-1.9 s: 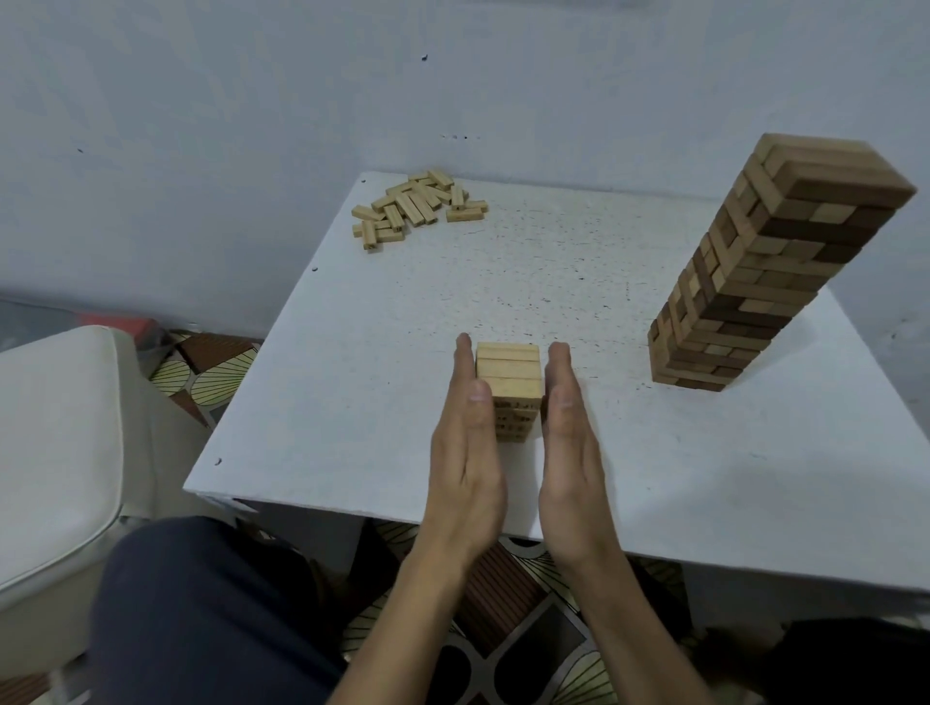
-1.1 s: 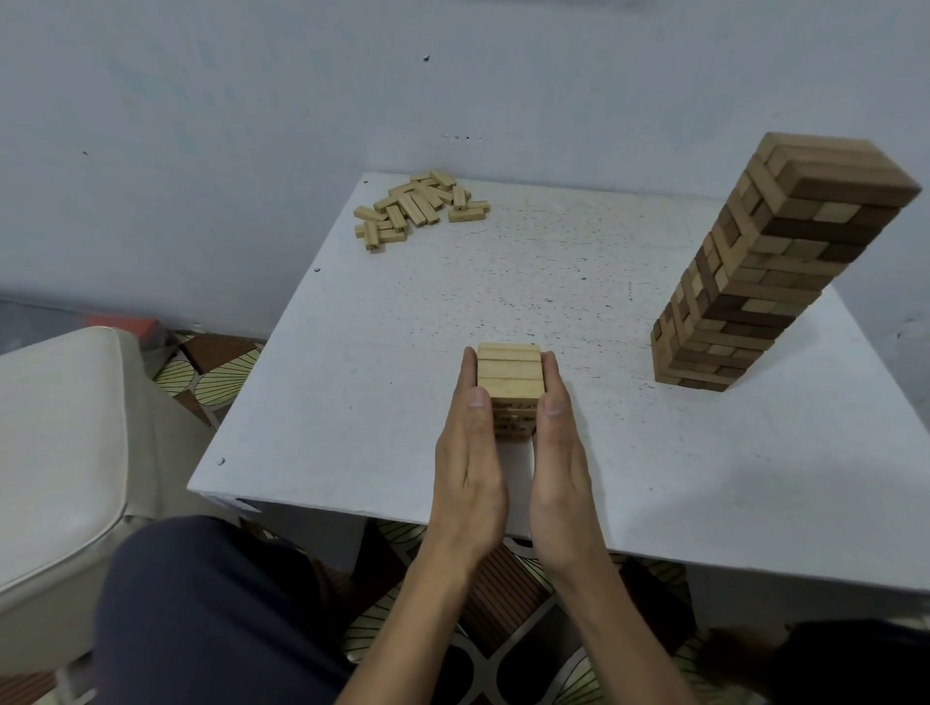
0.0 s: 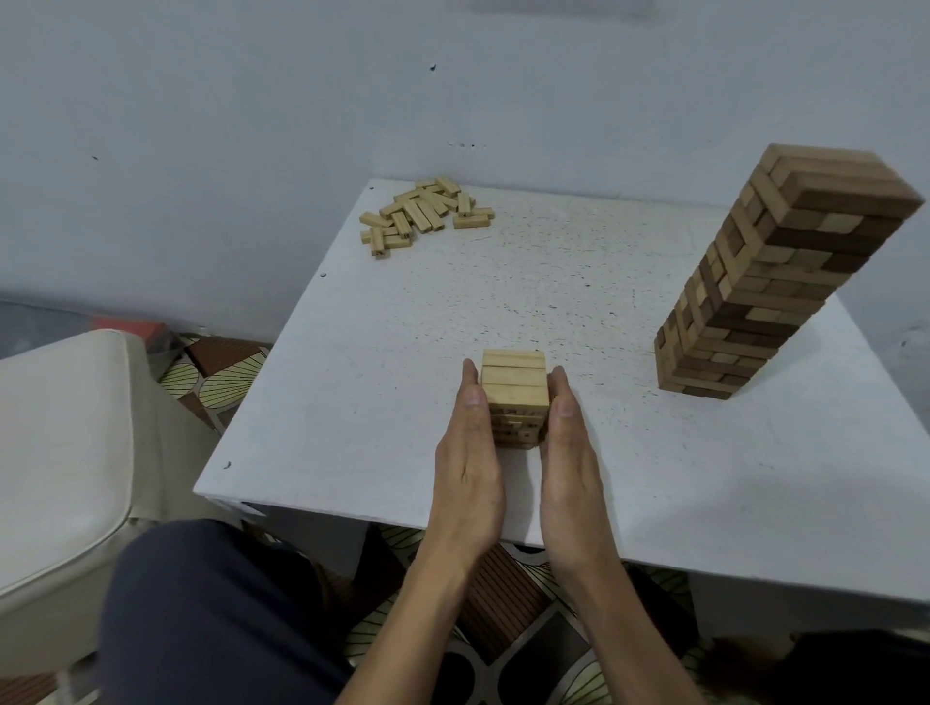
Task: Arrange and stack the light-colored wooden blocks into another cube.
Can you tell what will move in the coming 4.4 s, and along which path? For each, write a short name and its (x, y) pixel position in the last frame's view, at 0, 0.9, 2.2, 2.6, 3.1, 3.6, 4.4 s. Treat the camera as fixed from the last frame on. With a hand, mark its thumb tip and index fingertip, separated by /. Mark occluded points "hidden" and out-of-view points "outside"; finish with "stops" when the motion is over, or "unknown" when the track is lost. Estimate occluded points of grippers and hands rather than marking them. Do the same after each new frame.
set of three light wooden blocks: hidden hidden (472, 278) (493, 311) (500, 315) (501, 318) (498, 323)
left hand: (472, 390)/(471, 358) (408, 228)/(409, 224) (436, 271)/(447, 268) (462, 302)/(474, 297) (492, 324)/(489, 306) (491, 329)/(485, 312) (489, 338)/(497, 298)
right hand: (566, 399)/(558, 361) (490, 230)/(481, 219) (483, 297)/(475, 289) (506, 334)/(492, 322) (518, 323)/(510, 310) (522, 322)/(515, 307) (508, 337)/(509, 312)

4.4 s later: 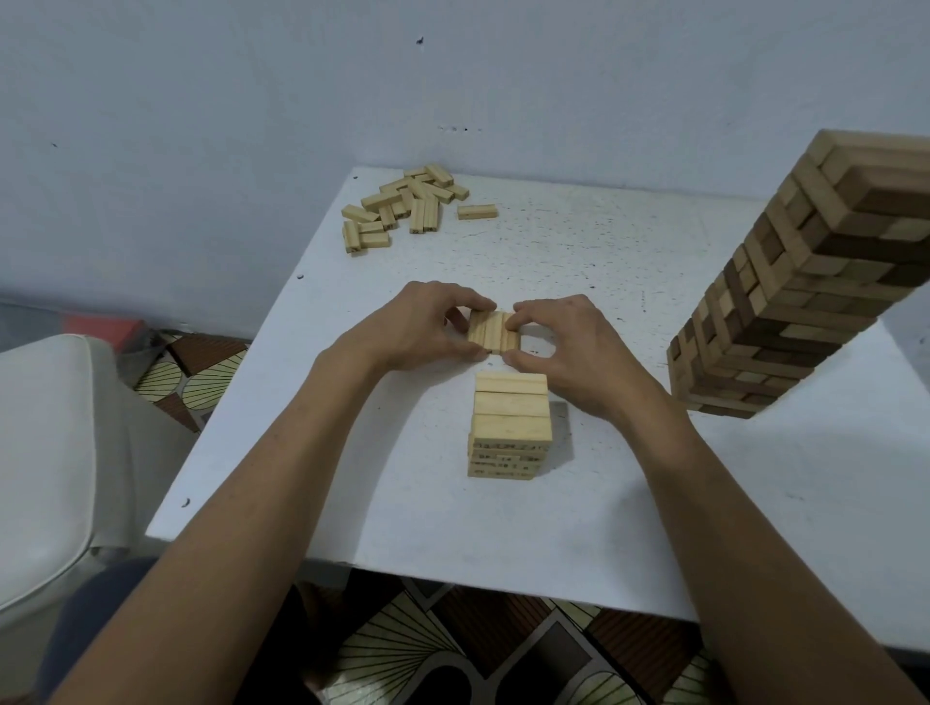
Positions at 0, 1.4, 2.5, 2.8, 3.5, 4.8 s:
set of three light wooden blocks: (494, 331) (510, 342) (514, 398) stops
left hand: (484, 349)/(493, 303) (503, 372)/(514, 266) (505, 443)/(516, 327) (505, 439)/(519, 327) (435, 380)/(452, 352) (464, 384)/(503, 366)
right hand: (506, 348)/(507, 319) (525, 376)/(517, 311) (527, 446)/(524, 327) (527, 441)/(525, 330) (573, 395)/(554, 350) (556, 409)/(529, 361)

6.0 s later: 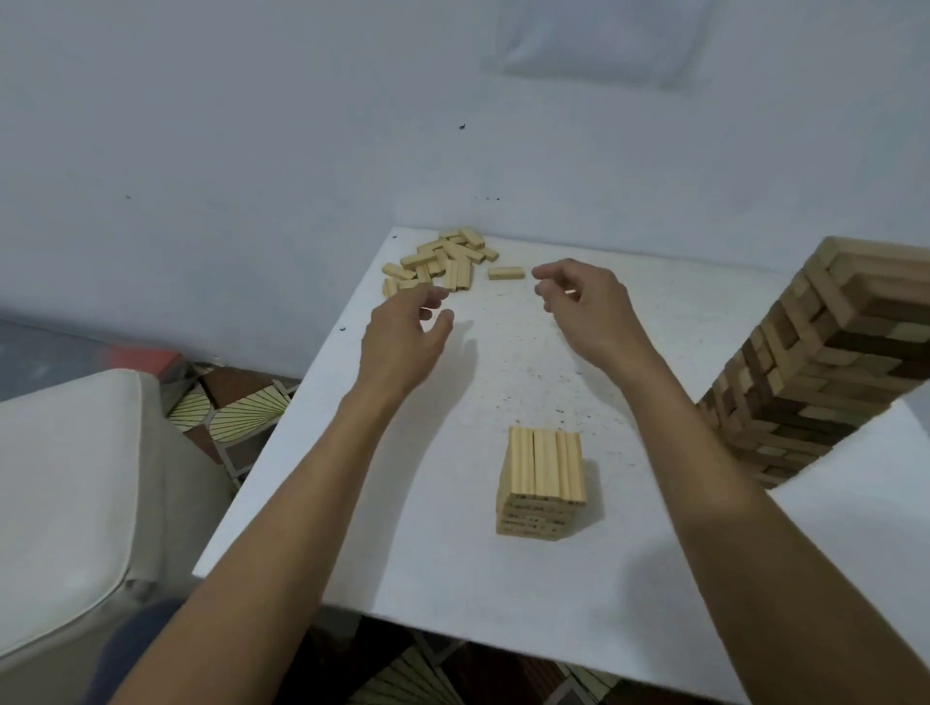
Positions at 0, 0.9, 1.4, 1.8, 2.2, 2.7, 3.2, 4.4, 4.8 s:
set of three light wooden blocks: hidden (492, 304) (508, 370) (516, 386) (516, 385) (518, 384) (518, 385) (528, 369) (552, 391)
left hand: (448, 310)/(445, 293) (481, 310)/(477, 299) (493, 377)/(498, 354) (511, 414)/(513, 373) (509, 408)/(502, 360) (510, 402)/(496, 366) (508, 402)/(500, 378) (514, 390)/(514, 295) (532, 420)/(540, 292)
right hand: (546, 280)/(530, 274) (526, 315)/(503, 313) (532, 389)/(525, 378) (532, 397)/(520, 358) (529, 402)/(533, 360) (533, 399)/(533, 366) (533, 401)/(533, 368) (539, 394)/(544, 353) (569, 426)/(572, 369)

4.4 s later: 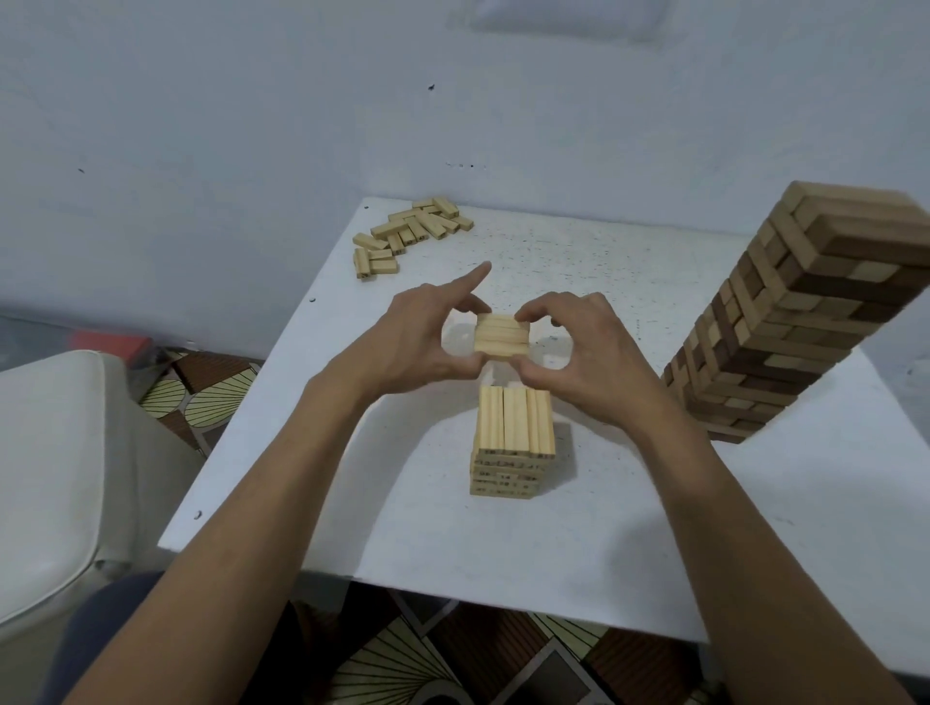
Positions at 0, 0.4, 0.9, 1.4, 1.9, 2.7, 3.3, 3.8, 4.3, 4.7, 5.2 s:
set of three light wooden blocks: (501, 334) (521, 348) (521, 411) stops
left hand: (488, 356)/(486, 258) (501, 378)/(509, 248) (496, 446)/(509, 308) (502, 454)/(501, 314) (476, 417)/(469, 361) (520, 459)/(474, 347) (516, 459)/(496, 343) (467, 389)/(457, 336) (479, 423)/(474, 364) (481, 424)/(473, 365) (469, 422)/(463, 361)
right hand: (513, 358)/(517, 317) (540, 384)/(542, 326) (544, 450)/(539, 384) (541, 440)/(540, 360) (570, 424)/(566, 359) (535, 466)/(572, 358) (533, 466)/(547, 353) (578, 418)/(586, 350) (566, 443)/(559, 372) (557, 448)/(557, 372) (577, 432)/(570, 369)

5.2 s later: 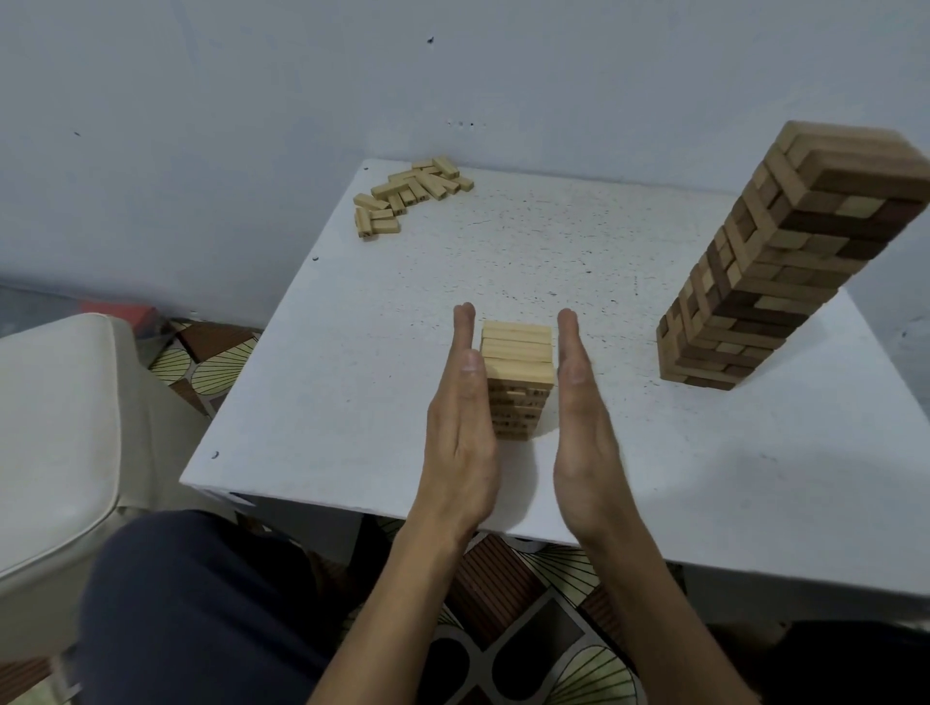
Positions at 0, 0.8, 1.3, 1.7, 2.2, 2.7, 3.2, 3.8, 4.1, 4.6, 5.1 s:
left hand: (471, 358)/(464, 306) (511, 402)/(465, 287) (503, 397)/(489, 274) (507, 395)/(492, 279) (510, 392)/(493, 279) (507, 353)/(482, 275) (460, 351)/(515, 338) (440, 345)/(451, 317) (407, 274)/(416, 256) (373, 215)/(364, 207) (363, 206)/(365, 205)
right hand: (572, 362)/(567, 311) (527, 414)/(555, 309) (526, 402)/(522, 330) (522, 405)/(523, 342) (521, 406)/(523, 340) (551, 357)/(562, 290) (553, 368)/(528, 335) (618, 324)/(564, 303) (549, 229)/(522, 231) (435, 191)/(442, 174) (457, 190)/(460, 190)

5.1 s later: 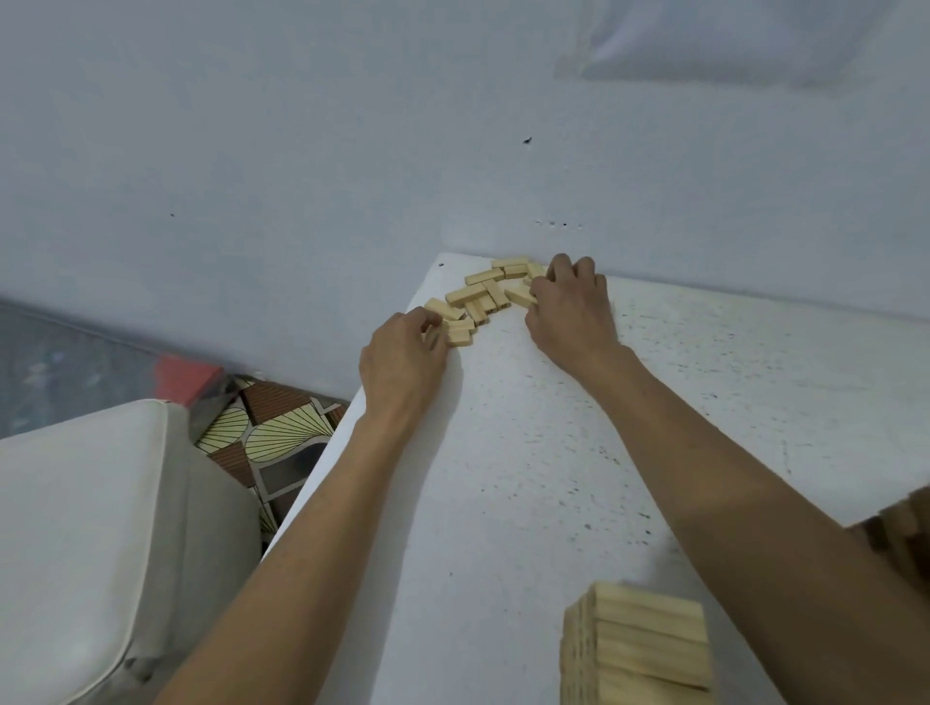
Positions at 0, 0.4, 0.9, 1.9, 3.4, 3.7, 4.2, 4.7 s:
set of three light wooden blocks: (535, 295) (538, 376) (580, 477) (612, 501) (616, 496) (617, 497) (642, 473) (690, 654)
left hand: (436, 324)/(438, 319) (461, 351)/(467, 348) (556, 450)/(568, 450) (592, 525)/(609, 468) (607, 524)/(616, 447) (608, 525)/(618, 444) (627, 508)/(646, 374) outside/(695, 497)
right hand: (545, 302)/(548, 300) (562, 379)/(555, 378) (609, 497)/(589, 477) (625, 549)/(632, 502) (622, 528)/(632, 497) (619, 529)/(626, 497) (651, 522)/(660, 457) outside/(694, 614)

